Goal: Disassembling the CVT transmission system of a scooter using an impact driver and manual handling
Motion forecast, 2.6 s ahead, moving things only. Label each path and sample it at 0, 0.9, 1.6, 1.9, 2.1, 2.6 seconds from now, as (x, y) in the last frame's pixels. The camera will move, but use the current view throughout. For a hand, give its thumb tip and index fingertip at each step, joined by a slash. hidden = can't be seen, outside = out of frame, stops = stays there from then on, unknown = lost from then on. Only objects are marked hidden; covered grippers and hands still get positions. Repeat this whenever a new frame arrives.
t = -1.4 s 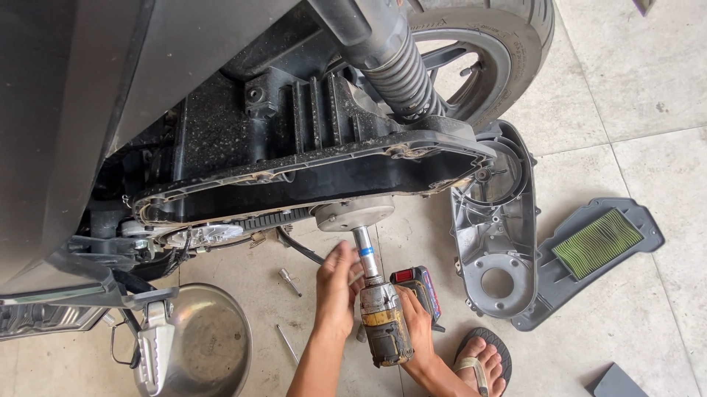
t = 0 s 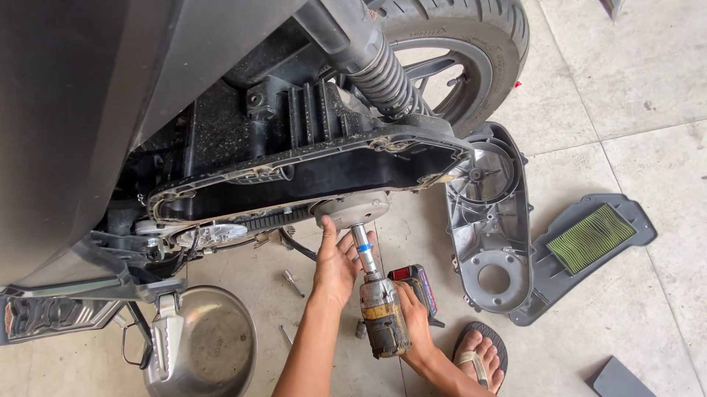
cordless impact driver: (388, 309) (422, 349) stops
silver metal CVT cover: (489, 223) (489, 223) (481, 208) (486, 217) (490, 225) (489, 254)
left hand: (323, 225)/(335, 218) (434, 363)/(443, 366) (436, 273)/(425, 270) (450, 287)/(438, 273) (457, 300)/(450, 270) (423, 334)/(426, 296)
right hand: (383, 315)/(383, 285) (413, 322)/(417, 297) (501, 243)/(498, 240) (503, 253)/(485, 260) (503, 267)/(481, 277) (534, 269)/(474, 263)

